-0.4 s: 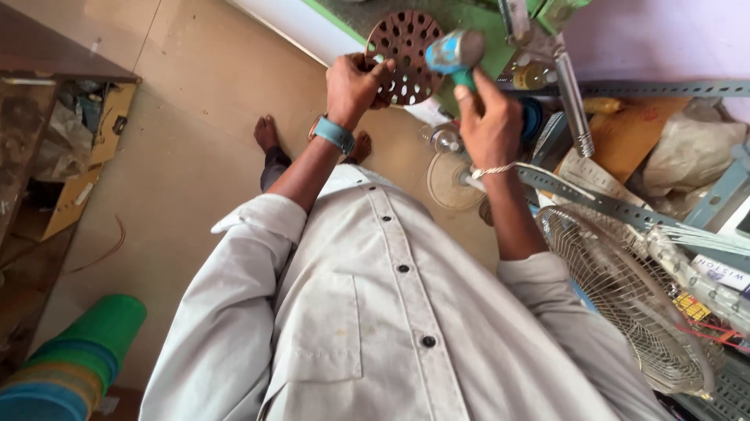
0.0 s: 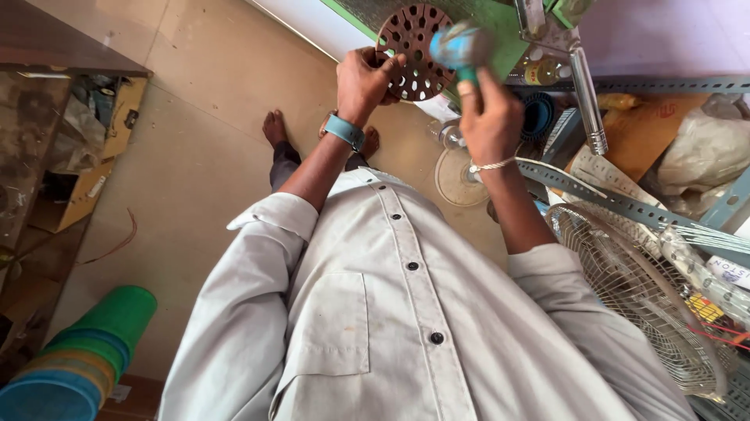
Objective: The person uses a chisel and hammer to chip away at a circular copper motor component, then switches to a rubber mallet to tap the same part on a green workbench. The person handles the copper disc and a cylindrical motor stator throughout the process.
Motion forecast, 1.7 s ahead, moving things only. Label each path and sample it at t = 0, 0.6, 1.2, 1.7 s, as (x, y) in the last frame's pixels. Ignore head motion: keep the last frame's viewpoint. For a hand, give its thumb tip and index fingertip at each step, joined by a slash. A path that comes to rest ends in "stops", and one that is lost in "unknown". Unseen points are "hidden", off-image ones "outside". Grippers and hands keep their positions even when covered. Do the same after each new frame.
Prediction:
blue-headed hammer with wooden handle: (466, 70) (476, 72) (493, 156) (501, 106)
left hand: (402, 56)/(393, 61) (400, 55)/(393, 64) (398, 59)/(374, 27) (419, 95)/(456, 21)
right hand: (464, 81)/(478, 68) (475, 74)/(479, 67) (513, 136)/(484, 142) (520, 86)/(498, 99)

